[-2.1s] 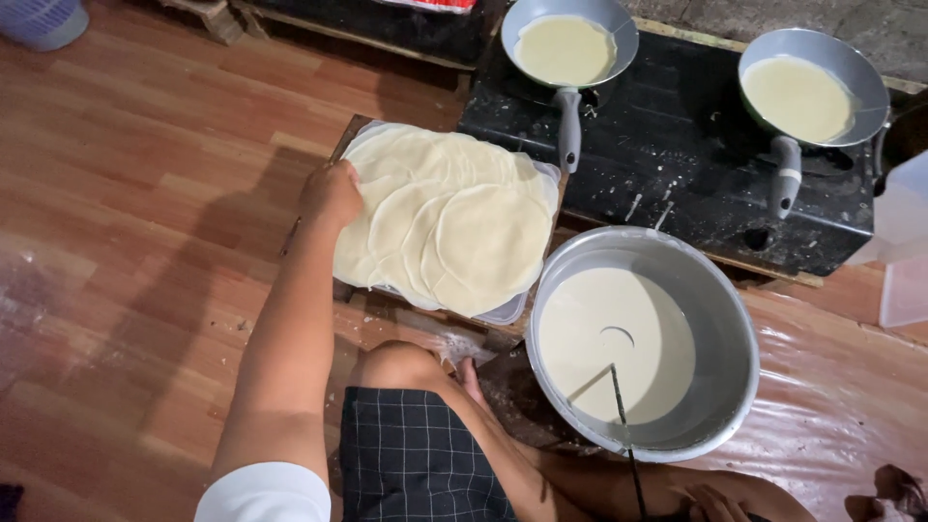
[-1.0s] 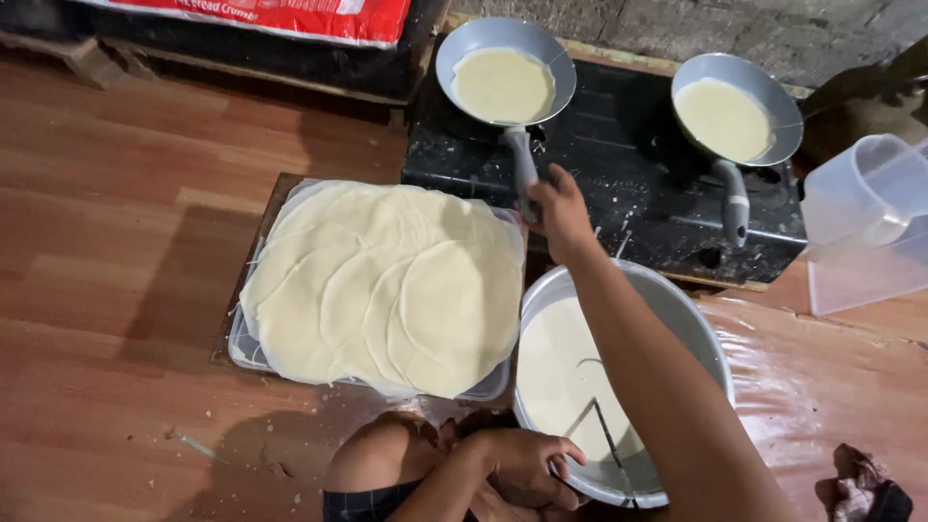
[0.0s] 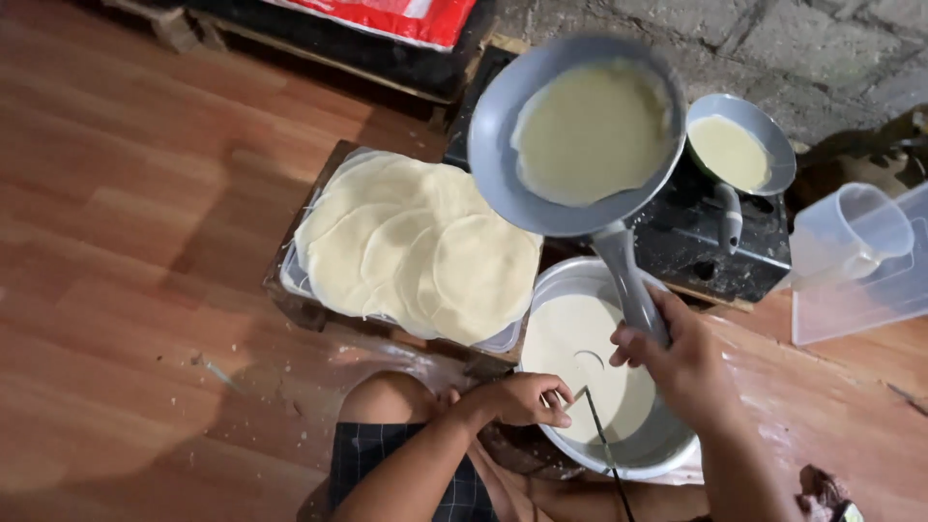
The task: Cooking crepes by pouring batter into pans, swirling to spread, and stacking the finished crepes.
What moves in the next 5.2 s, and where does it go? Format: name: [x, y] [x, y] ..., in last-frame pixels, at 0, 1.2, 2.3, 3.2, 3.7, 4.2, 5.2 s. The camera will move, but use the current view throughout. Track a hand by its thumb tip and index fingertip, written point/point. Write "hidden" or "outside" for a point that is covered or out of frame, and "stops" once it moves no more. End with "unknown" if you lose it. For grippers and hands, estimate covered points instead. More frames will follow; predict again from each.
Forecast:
grey frying pan with green underside: [577, 138] [556, 96] [538, 103] stops
grey frying pan with green underside: [741, 145] [741, 145] [741, 158] [517, 190] [740, 121] [751, 154] [750, 173]
thin pale cooked crepe: [592, 133] [488, 267] [488, 267] hidden hidden hidden hidden
thin pale cooked crepe: [729, 152] [729, 152] [729, 152] [494, 221] [479, 253] stops
left hand: [564, 426]/[569, 407] [571, 424]/[585, 413] [578, 430]/[588, 416] [571, 435]/[576, 419] [567, 434]/[579, 415] [575, 422]/[581, 408] [505, 394]/[512, 387]
right hand: [623, 339]/[632, 295] [567, 163]/[561, 161] [728, 247]/[728, 245] [604, 365]/[614, 330] [737, 283]/[752, 243] [749, 218]/[745, 215] outside/[661, 489]

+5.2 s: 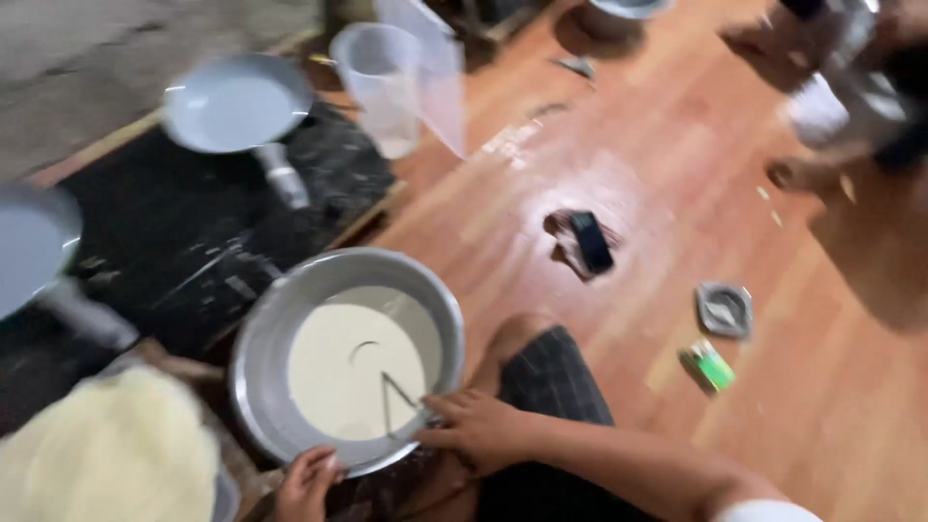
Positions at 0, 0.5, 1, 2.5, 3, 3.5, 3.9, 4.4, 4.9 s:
grey frying pan with green underside: [26, 249] [28, 258] [30, 268] [297, 421] [405, 344] [340, 395] [331, 421] [378, 364] outside
long black-handled metal ladle: [413, 403] [406, 376] [409, 385] [455, 349] [505, 279] [473, 355] [478, 366] [494, 286] [480, 331]
right hand: [460, 473]/[424, 436] [453, 380]/[441, 372] [472, 381]/[453, 366] [481, 366]/[475, 362] [608, 376]/[585, 354] [537, 451]/[524, 435] [532, 450]/[520, 436] [619, 334]/[589, 342] [567, 336]/[569, 342]

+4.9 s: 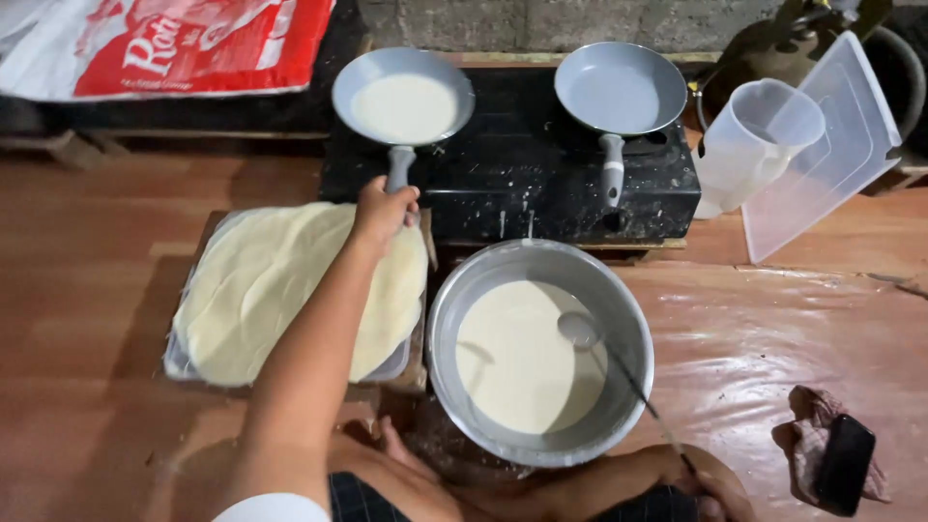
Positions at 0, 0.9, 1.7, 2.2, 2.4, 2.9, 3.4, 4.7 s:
grey frying pan with green underside: [403, 99] [381, 93] stops
grey frying pan with green underside: [621, 90] [630, 108] [473, 214] [552, 374] [572, 356] [521, 353] [513, 345] [630, 82]
long black-handled metal ladle: [641, 394] [619, 361] [642, 394] [610, 423] [658, 431] [633, 453] [656, 434] [589, 409]
left hand: [411, 192]/[410, 190] [644, 140]/[642, 160] [456, 387]/[439, 352] [457, 516]/[462, 494] [466, 493]/[466, 467] [459, 448]/[448, 442] [448, 495]/[458, 464] [625, 161]/[621, 164]
right hand: [737, 486]/[733, 493] [654, 415]/[648, 396] [692, 423]/[681, 414] [670, 480]/[663, 458] outside/[723, 515] outside/[673, 506] outside [643, 442]/[630, 435]

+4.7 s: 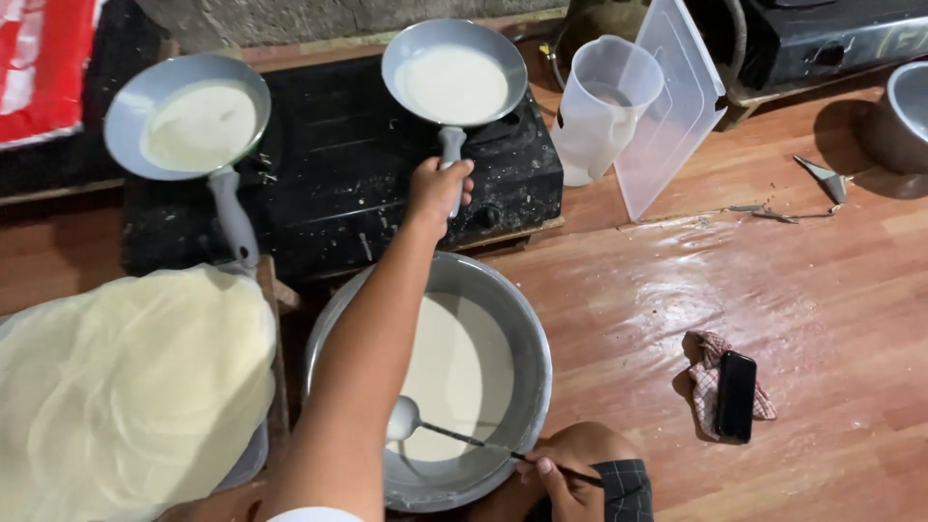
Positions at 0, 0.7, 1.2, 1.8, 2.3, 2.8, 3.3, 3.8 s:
grey frying pan with green underside: [454, 74] [389, 87] stops
long black-handled metal ladle: [486, 445] [484, 421] [433, 473] [473, 471] [460, 479] [460, 479] [460, 479] [447, 448]
left hand: [466, 166]/[465, 169] outside unknown
right hand: [545, 466]/[532, 460] [528, 458]/[516, 436] [479, 492]/[472, 470] [562, 475]/[567, 446] [640, 402]/[637, 379] outside outside [493, 453]/[479, 453]

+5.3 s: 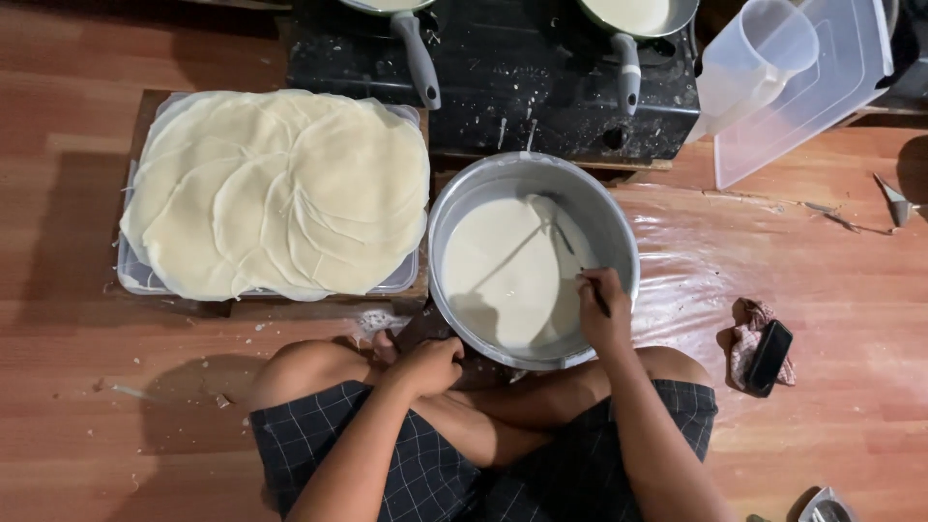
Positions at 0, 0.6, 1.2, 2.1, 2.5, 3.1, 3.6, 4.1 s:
long black-handled metal ladle: [571, 254] [524, 310] [616, 310] [613, 308] [576, 307] [558, 329] [590, 323] [593, 335]
left hand: [457, 365]/[459, 359] [458, 366]/[458, 359] [465, 368]/[459, 360] [467, 368]/[458, 359] [468, 365]/[461, 357] [468, 369]/[461, 361] [464, 370]/[457, 357] [553, 408]/[564, 378]
right hand: [584, 281]/[583, 276] [547, 337]/[540, 327] [634, 352]/[626, 343] [636, 339]/[627, 335] [591, 335]/[586, 328] [573, 359]/[568, 358] [596, 370]/[594, 359] [597, 373]/[602, 355]

